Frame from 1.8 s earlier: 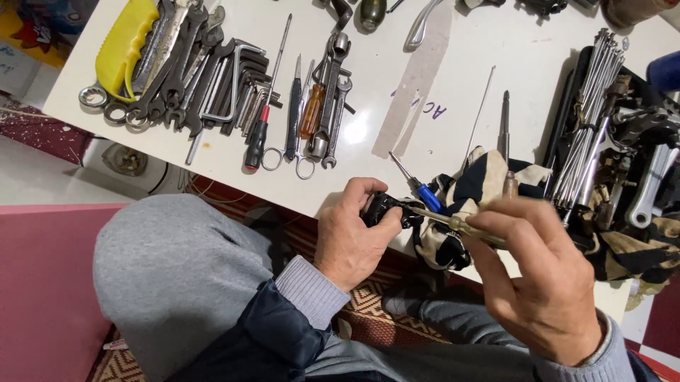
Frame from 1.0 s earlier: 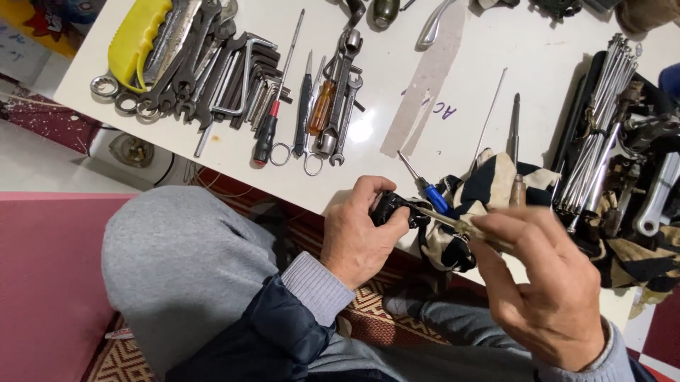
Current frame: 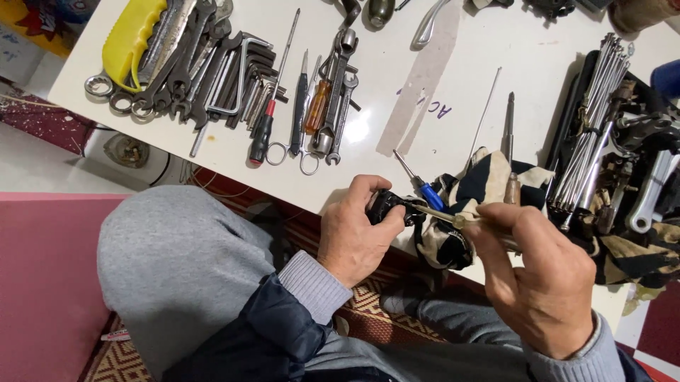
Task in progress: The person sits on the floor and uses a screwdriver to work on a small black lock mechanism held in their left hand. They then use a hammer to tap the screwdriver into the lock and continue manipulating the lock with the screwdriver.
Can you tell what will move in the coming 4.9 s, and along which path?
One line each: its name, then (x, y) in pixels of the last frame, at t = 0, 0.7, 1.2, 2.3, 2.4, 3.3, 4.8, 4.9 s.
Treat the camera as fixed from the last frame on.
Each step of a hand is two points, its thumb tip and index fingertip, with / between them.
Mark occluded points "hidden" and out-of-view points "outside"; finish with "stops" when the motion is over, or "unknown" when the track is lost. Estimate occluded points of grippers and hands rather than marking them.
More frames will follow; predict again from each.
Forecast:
screwdriver with clear yellowish handle: (464, 223) (468, 227) (468, 233) (464, 236) (464, 236) (456, 236) stops
right hand: (469, 227)/(486, 215) (475, 232)/(480, 224) (466, 242)/(472, 225) (463, 244)/(465, 236) (467, 239)/(464, 238) (453, 240)/(453, 229) (442, 240)/(452, 232) (447, 241)/(449, 234)

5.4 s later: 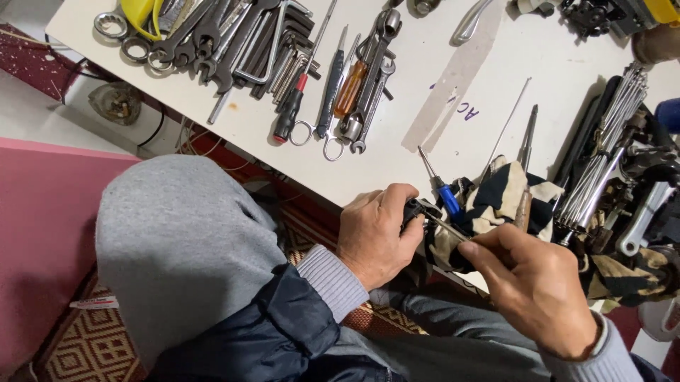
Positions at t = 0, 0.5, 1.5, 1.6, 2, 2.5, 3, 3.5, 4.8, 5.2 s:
screwdriver with clear yellowish handle: (473, 245) (476, 244) (472, 245) (472, 245) (476, 241) (473, 244) (476, 240) (472, 242) (461, 261) (464, 257)
right hand: (466, 251)/(473, 253) (458, 259)/(474, 235) (460, 250)/(468, 243) (459, 252)/(463, 241) (463, 236)/(468, 234) (462, 248)/(468, 238) (464, 241)/(465, 228) (460, 245)/(464, 236) (451, 269)/(454, 247) (457, 263)/(458, 243)

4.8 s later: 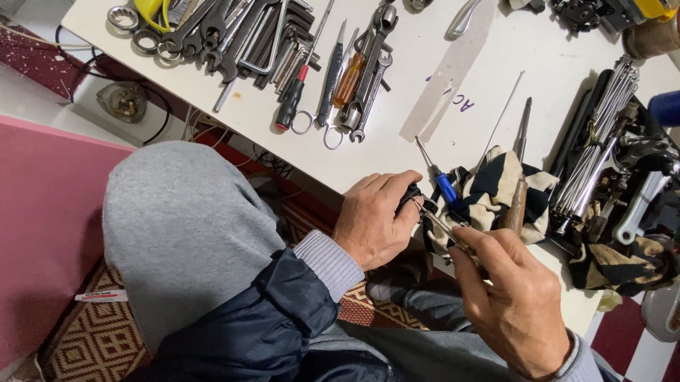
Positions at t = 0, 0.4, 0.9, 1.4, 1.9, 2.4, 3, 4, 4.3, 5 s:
right hand: (453, 252)/(456, 230) (459, 247)/(460, 228) (458, 235)/(470, 245) (458, 238)/(465, 242) (455, 244)/(459, 240) (461, 242)/(469, 229) (463, 240)/(470, 238) (458, 251)/(464, 238) (466, 238)/(473, 234) (462, 240)/(466, 238)

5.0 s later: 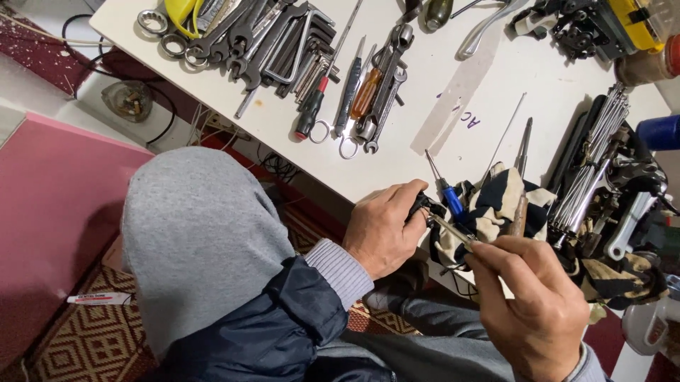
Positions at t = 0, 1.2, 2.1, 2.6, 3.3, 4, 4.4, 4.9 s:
right hand: (469, 250)/(475, 248) (465, 254)/(474, 242) (457, 255)/(475, 243) (473, 255)/(483, 236) (476, 238)/(485, 236) (482, 247)/(496, 243) (491, 244)/(509, 232) (484, 248)/(498, 244)

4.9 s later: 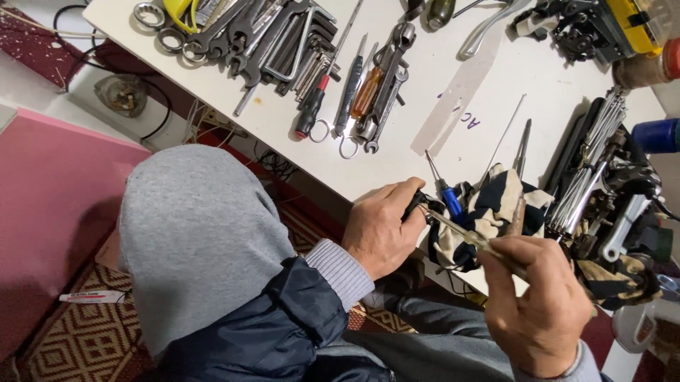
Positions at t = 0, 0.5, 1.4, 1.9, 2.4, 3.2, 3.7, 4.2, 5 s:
right hand: (483, 249)/(498, 246) (476, 261)/(491, 237) (484, 251)/(496, 238) (487, 241)/(499, 228) (479, 241)/(488, 239) (467, 243)/(467, 232) (475, 228)/(469, 245) (455, 235)/(455, 225) (474, 223)/(465, 220)

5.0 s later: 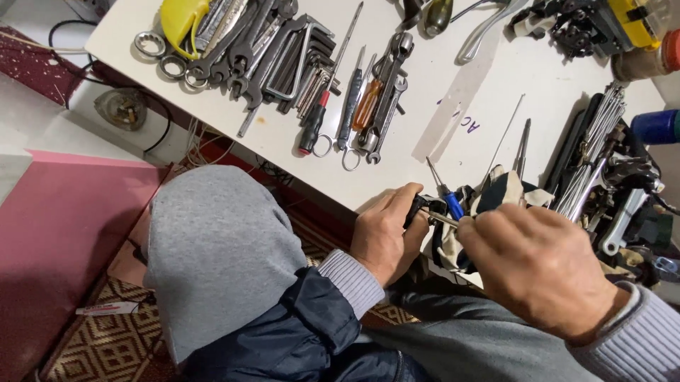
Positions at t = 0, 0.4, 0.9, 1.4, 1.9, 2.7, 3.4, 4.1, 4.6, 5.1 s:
small black lock mechanism: (419, 208) (419, 207) (420, 207) (418, 207) (419, 207) (417, 208) (418, 206) (434, 209) (498, 237) (471, 229)
screwdriver with clear yellowish handle: (478, 233) (480, 233) (482, 229) (481, 228) (480, 234) (476, 232) (474, 220) (474, 196) (469, 198) (469, 198)
left hand: (426, 206)/(420, 186) (429, 206)/(421, 188) (427, 205)/(421, 187) (427, 205)/(420, 185) (427, 207)/(421, 187) (423, 206)/(418, 188) (423, 206)/(418, 186) (431, 207)/(430, 186) (498, 227)/(490, 204) (489, 227)/(459, 207)
right hand: (475, 231)/(466, 228) (469, 228)/(475, 227) (479, 223)/(483, 236) (489, 223)/(472, 233) (468, 240)/(458, 232) (452, 230)/(460, 240) (462, 226)/(470, 228) (486, 212)/(486, 183) (533, 236)/(535, 217) (486, 283)/(525, 244)

